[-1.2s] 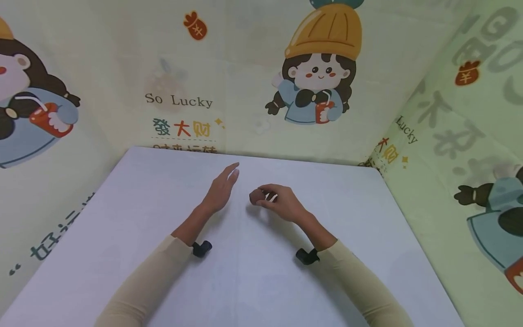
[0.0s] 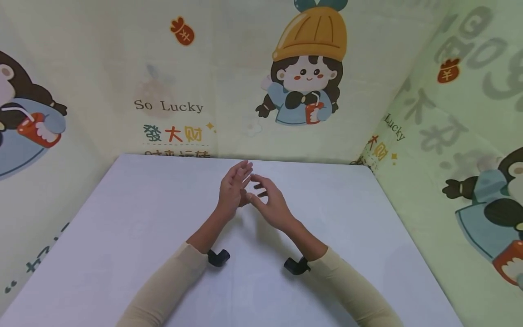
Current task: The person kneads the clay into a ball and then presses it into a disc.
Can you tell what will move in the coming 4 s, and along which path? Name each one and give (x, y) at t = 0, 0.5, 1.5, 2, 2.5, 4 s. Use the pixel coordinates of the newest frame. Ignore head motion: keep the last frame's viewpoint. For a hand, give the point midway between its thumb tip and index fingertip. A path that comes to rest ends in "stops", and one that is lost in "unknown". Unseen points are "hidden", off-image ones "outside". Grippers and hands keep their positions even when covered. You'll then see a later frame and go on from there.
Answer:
brown clay lump: (244, 197) (254, 201) (257, 200) (252, 197) (254, 197) (262, 194)
left hand: (245, 166) (252, 167) (247, 170) (239, 155) (246, 158) (252, 166)
right hand: (248, 185) (260, 172) (259, 171) (258, 177) (261, 176) (266, 160)

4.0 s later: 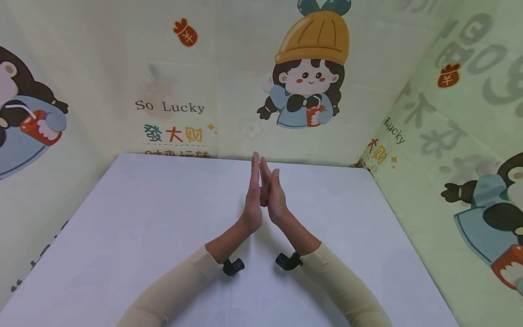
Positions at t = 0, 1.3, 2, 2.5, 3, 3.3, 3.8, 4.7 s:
brown clay lump: (264, 196) (266, 195) (269, 194) (262, 191) (257, 187) (258, 190) (269, 191) (275, 194)
left hand: (255, 168) (263, 168) (264, 172) (252, 155) (244, 140) (252, 147) (269, 161) (273, 172)
right hand: (269, 162) (273, 162) (277, 153) (268, 166) (265, 173) (267, 171) (281, 161) (286, 153)

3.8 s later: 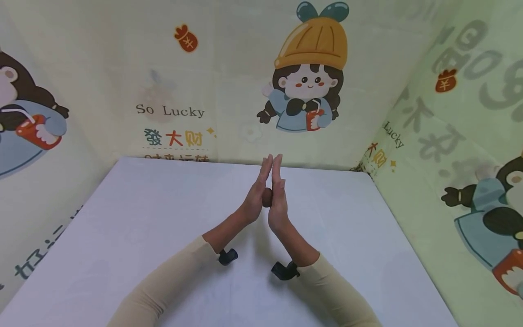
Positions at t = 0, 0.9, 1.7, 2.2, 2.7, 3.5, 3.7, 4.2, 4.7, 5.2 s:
brown clay lump: (267, 197) (273, 200) (261, 196) (256, 194) (264, 199) (278, 201) (277, 202) (268, 199) (260, 194) (260, 193)
left hand: (267, 166) (271, 178) (252, 157) (249, 150) (263, 167) (275, 182) (274, 180) (260, 166) (248, 150) (255, 155)
right hand: (279, 167) (285, 159) (268, 171) (267, 177) (274, 170) (291, 159) (286, 162) (275, 170) (269, 176) (270, 172)

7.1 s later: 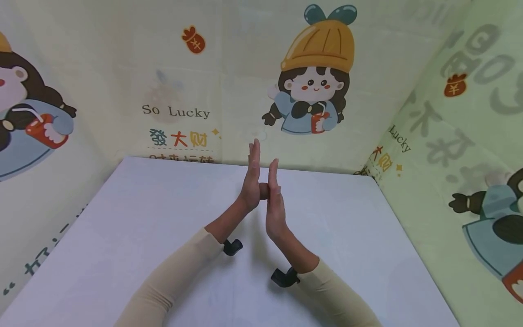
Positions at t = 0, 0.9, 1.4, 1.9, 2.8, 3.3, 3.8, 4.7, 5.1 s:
brown clay lump: (264, 191) (271, 193) (280, 191) (279, 194) (267, 188) (262, 187) (268, 192) (281, 189) (273, 189)
left hand: (256, 151) (268, 167) (275, 174) (273, 173) (256, 149) (251, 144) (263, 164) (276, 168) (263, 157)
right hand: (274, 172) (285, 161) (297, 148) (289, 156) (273, 167) (270, 171) (276, 163) (290, 152) (278, 159)

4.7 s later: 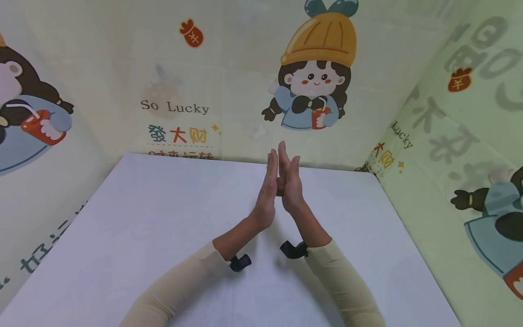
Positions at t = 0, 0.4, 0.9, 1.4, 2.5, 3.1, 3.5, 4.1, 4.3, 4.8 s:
brown clay lump: (279, 186) (271, 186) (260, 178) (256, 177) (283, 189) (274, 186) (267, 186) (262, 184) (264, 185) (272, 189)
left hand: (275, 165) (262, 154) (243, 135) (245, 131) (278, 169) (265, 156) (253, 145) (250, 137) (256, 144) (269, 161)
right hand: (289, 148) (277, 156) (268, 158) (265, 162) (297, 146) (282, 157) (274, 164) (275, 167) (277, 166) (285, 159)

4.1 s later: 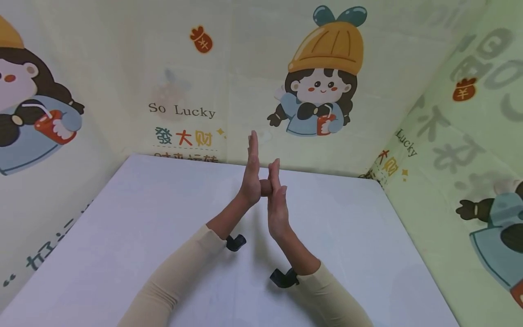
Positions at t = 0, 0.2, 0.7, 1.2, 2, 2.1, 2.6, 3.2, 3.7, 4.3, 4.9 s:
brown clay lump: (266, 188) (268, 189) (275, 194) (283, 195) (280, 192) (279, 192) (271, 188) (265, 187) (271, 189) (281, 192) (274, 187)
left hand: (255, 142) (261, 148) (274, 166) (278, 175) (270, 163) (268, 162) (259, 147) (254, 142) (269, 158) (276, 173) (266, 157)
right hand: (279, 172) (281, 171) (290, 165) (300, 155) (286, 164) (285, 166) (279, 171) (278, 174) (282, 163) (298, 152) (282, 160)

